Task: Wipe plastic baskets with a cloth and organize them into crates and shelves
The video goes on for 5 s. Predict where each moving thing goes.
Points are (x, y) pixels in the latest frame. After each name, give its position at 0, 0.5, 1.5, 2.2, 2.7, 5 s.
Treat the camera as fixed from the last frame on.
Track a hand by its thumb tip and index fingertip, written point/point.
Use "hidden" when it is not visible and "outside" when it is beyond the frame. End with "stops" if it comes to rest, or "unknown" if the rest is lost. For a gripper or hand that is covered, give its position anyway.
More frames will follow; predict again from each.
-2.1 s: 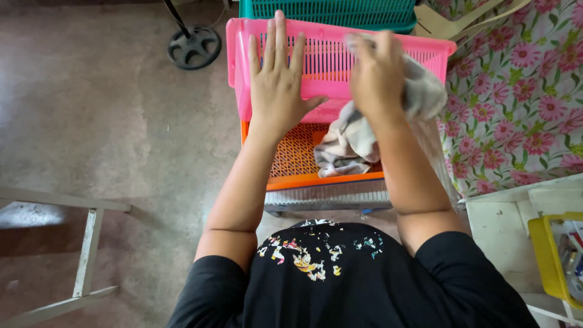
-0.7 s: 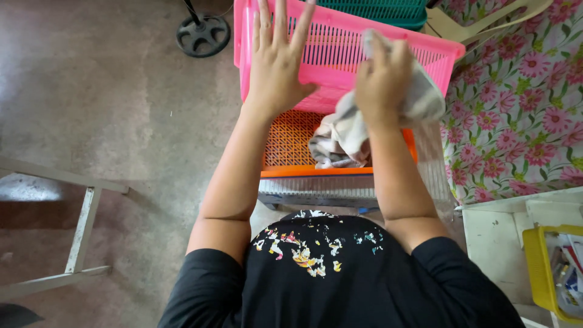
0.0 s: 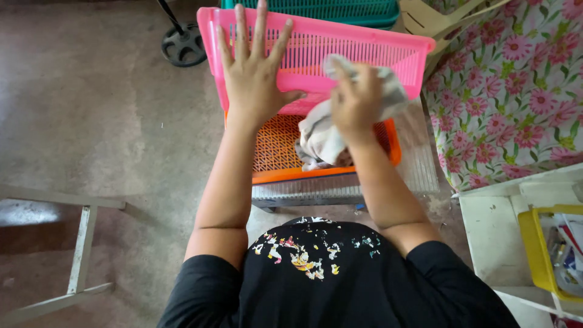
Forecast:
pink plastic basket: (314, 60) (312, 66) (312, 71) (322, 81) (352, 63) (302, 66)
grey and white striped cloth: (346, 111) (379, 115) (388, 113) (397, 120) (420, 123) (342, 101)
left hand: (308, 97)/(293, 19) (335, 102)/(308, 15) (367, 105)/(366, 29) (370, 108)/(380, 45) (380, 93)/(346, 18) (281, 84)/(254, 56)
right hand: (344, 76)/(335, 58) (396, 58)/(397, 32) (405, 63)/(403, 43) (438, 79)/(435, 56) (501, 66)/(523, 42) (307, 38)/(306, 32)

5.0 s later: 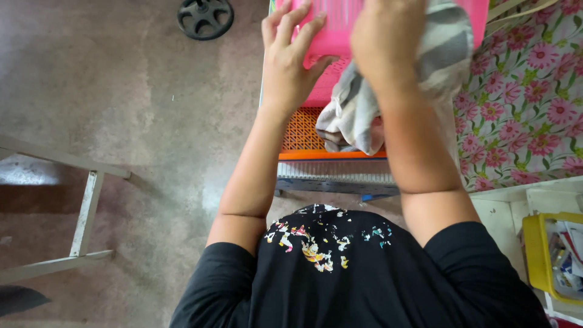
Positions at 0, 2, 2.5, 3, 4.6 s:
pink plastic basket: (364, 36) (359, 32) (355, 26) (375, 40) (371, 52)
grey and white striped cloth: (396, 77) hidden (402, 70) (405, 91) (377, 84)
left hand: (339, 53)/(321, 18) (373, 65)/(354, 21) (367, 62)/(355, 23) (379, 73)/outside (319, 78)/(304, 26)

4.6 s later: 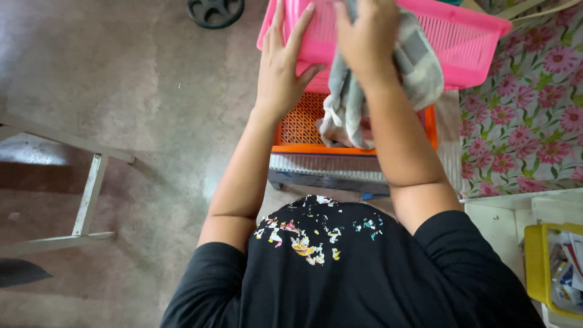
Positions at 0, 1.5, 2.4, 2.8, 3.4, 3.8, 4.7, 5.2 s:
pink plastic basket: (378, 41) (382, 36) (377, 32) (375, 35) (370, 28) (369, 30) (361, 29) (360, 28)
grey and white striped cloth: (383, 75) (380, 62) (373, 80) (386, 85) (383, 70) (388, 81) (409, 91) (400, 87)
left hand: (323, 66)/(309, 9) (333, 66)/(304, 5) (345, 69)/(349, 14) (348, 60)/(350, 11) (357, 63)/outside (352, 63)/outside (373, 71)/outside (376, 68)/outside
right hand: outside (316, 1)/outside (367, 17)/outside (428, 28)/outside (387, 21)/outside (424, 27)/(432, 3) (461, 30)/(472, 9) (446, 32)/(459, 4)

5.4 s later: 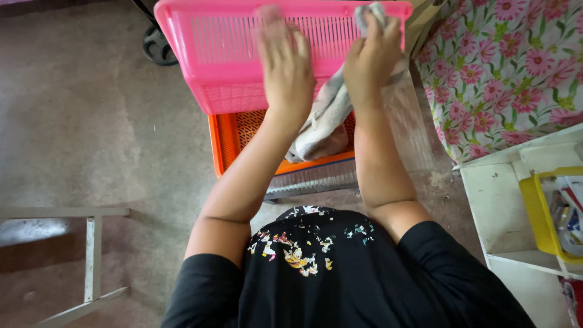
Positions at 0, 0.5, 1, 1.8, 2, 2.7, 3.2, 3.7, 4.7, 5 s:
pink plastic basket: (282, 53) (281, 50) (278, 47) (299, 61) (298, 59) (297, 52) (283, 59) (290, 56) (276, 45) (281, 45)
grey and white striped cloth: (341, 91) (363, 91) (356, 94) (341, 91) (350, 93) (336, 86) (321, 97) (272, 102) (317, 82) (342, 90)
left hand: (297, 65)/(291, 25) (278, 59)/outside (293, 68)/outside (272, 92)/(209, 44) (262, 93)/(206, 50) (267, 100)/(222, 67) (251, 84)/(177, 47) (241, 81)/(186, 58) (298, 50)/(287, 21) (319, 58)/(287, 18)
right hand: (364, 38)/(367, 13) (404, 36)/(406, 15) (402, 35)/(405, 17) (371, 36)/(375, 5) (404, 26)/outside (382, 20)/outside (341, 43)/(324, 16) (207, 48)/(207, 44) (310, 45)/(305, 22) outside

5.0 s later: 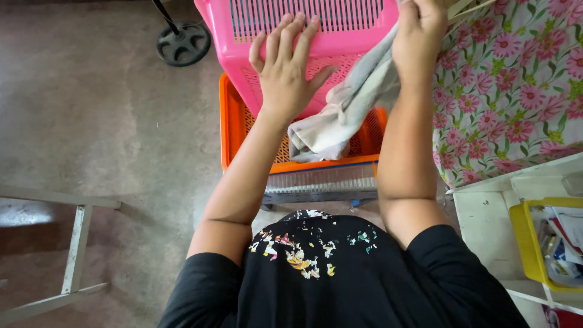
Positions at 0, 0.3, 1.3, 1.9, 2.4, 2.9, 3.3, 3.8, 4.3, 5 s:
pink plastic basket: (305, 46) (302, 41) (251, 75) (285, 77) (320, 62) (315, 59) (315, 59) (315, 59) (321, 67) (325, 61)
grey and white striped cloth: (357, 95) (339, 90) (317, 92) (286, 94) (342, 104) (343, 88) (365, 99) (373, 106) (388, 105) (395, 95)
left hand: (340, 61)/(315, 20) (335, 52)/(313, 16) (235, 79)/(191, 64) (218, 86)/(200, 58) (274, 75)/(246, 35) (313, 69)/(315, 34) (326, 86)/(329, 34) (338, 88)/(332, 34) (352, 93)/(339, 37) (360, 75)/(347, 38)
right hand: (408, 1)/outside (354, 62)/(363, 43) (299, 60)/(322, 21) (224, 85)/(220, 50) (370, 70)/(388, 53) (323, 72)/(331, 47) (391, 74)/(413, 59) (410, 78)/(431, 63) (430, 60)/(428, 48) (430, 59)/(476, 40)

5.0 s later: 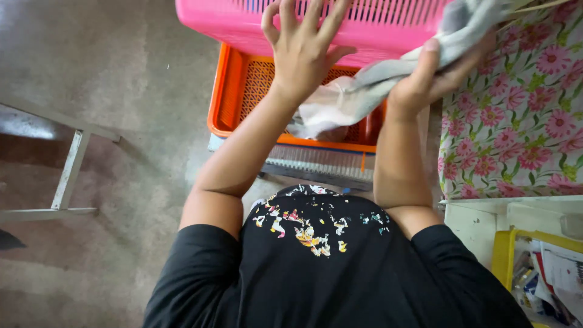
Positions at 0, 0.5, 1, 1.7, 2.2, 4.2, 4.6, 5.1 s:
pink plastic basket: (319, 22) (286, 21) (337, 25) (325, 28) (320, 13) (205, 15) (244, 24) (306, 28)
grey and white striped cloth: (387, 78) (361, 64) (347, 58) (336, 54) (315, 40) hidden (226, 45) (269, 57)
left hand: (356, 48)/outside (327, 36)/outside (255, 54)/(230, 24) (275, 20)/outside (265, 5)/outside (206, 31)/outside (177, 57)/(150, 42) (226, 16)/outside
right hand: (433, 46)/(488, 33) outside unknown

